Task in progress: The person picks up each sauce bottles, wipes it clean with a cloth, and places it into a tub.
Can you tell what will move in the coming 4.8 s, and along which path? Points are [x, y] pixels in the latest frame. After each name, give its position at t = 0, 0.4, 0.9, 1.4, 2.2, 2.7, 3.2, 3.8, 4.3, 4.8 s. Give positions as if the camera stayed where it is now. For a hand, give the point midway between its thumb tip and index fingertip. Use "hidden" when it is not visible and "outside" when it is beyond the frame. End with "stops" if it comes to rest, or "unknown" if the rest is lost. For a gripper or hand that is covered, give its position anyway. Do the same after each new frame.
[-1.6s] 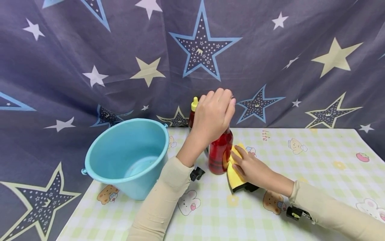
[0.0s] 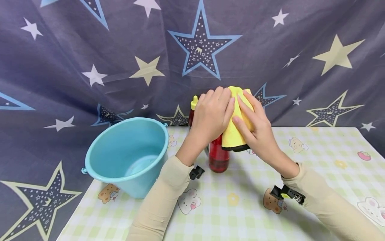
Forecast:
yellow cloth with black edge: [237, 119] [237, 120] [239, 124] [240, 131] [242, 136] [241, 146] [240, 156] [239, 169] [240, 170] [249, 165]
right hand: [230, 109] [227, 112] [226, 120] [227, 126] [228, 131] [230, 139] [229, 147] [227, 158] [227, 161] [235, 155]

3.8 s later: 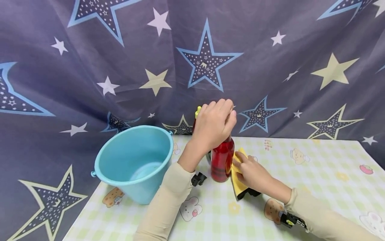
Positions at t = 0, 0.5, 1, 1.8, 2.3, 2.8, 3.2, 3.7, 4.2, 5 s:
yellow cloth with black edge: [241, 176] [242, 177] [251, 173] [264, 164] [261, 162] [255, 135] [240, 121] [238, 121] [237, 126] [238, 134]
right hand: [229, 166] [229, 168] [237, 163] [251, 154] [248, 151] [245, 126] [234, 112] [228, 116] [229, 120] [228, 127]

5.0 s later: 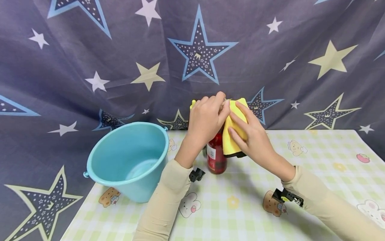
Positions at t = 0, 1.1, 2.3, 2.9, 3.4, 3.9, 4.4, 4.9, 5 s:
yellow cloth with black edge: [235, 128] [237, 136] [238, 149] [238, 154] [238, 157] [237, 165] [236, 169] stops
right hand: [224, 121] [224, 131] [225, 141] [224, 144] [225, 147] [225, 154] [225, 159] stops

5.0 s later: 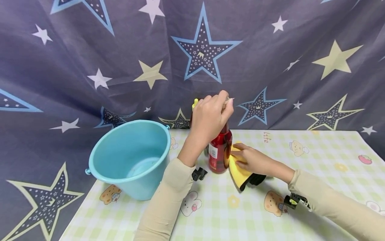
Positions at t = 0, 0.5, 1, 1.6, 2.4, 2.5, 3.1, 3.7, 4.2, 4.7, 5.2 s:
yellow cloth with black edge: [241, 169] [247, 159] [248, 119] [239, 120] [237, 124] [238, 124] [239, 129] [239, 132] [240, 135] [240, 137] [240, 141]
right hand: [227, 158] [232, 148] [240, 110] [230, 111] [226, 117] [226, 118] [225, 123] [225, 125] [226, 128] [226, 130] [228, 134]

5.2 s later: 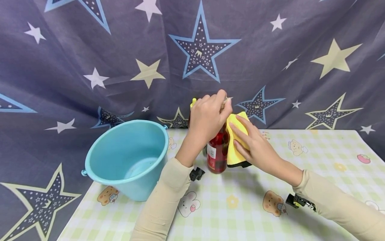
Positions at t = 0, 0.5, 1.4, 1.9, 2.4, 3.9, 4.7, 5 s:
yellow cloth with black edge: [239, 141] [239, 143] [237, 151] [237, 154] [238, 155] [236, 167] [243, 162] [247, 135]
right hand: [226, 133] [227, 136] [226, 142] [226, 145] [226, 147] [225, 157] [230, 152] [235, 125]

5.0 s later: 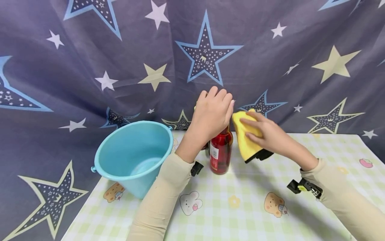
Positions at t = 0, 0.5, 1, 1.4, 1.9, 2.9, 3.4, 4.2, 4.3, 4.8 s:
yellow cloth with black edge: [249, 137] [241, 122] [237, 123] [237, 125] [237, 127] [238, 133] [239, 135] [239, 141] [239, 142] [237, 150]
right hand: [237, 127] [229, 113] [225, 118] unknown

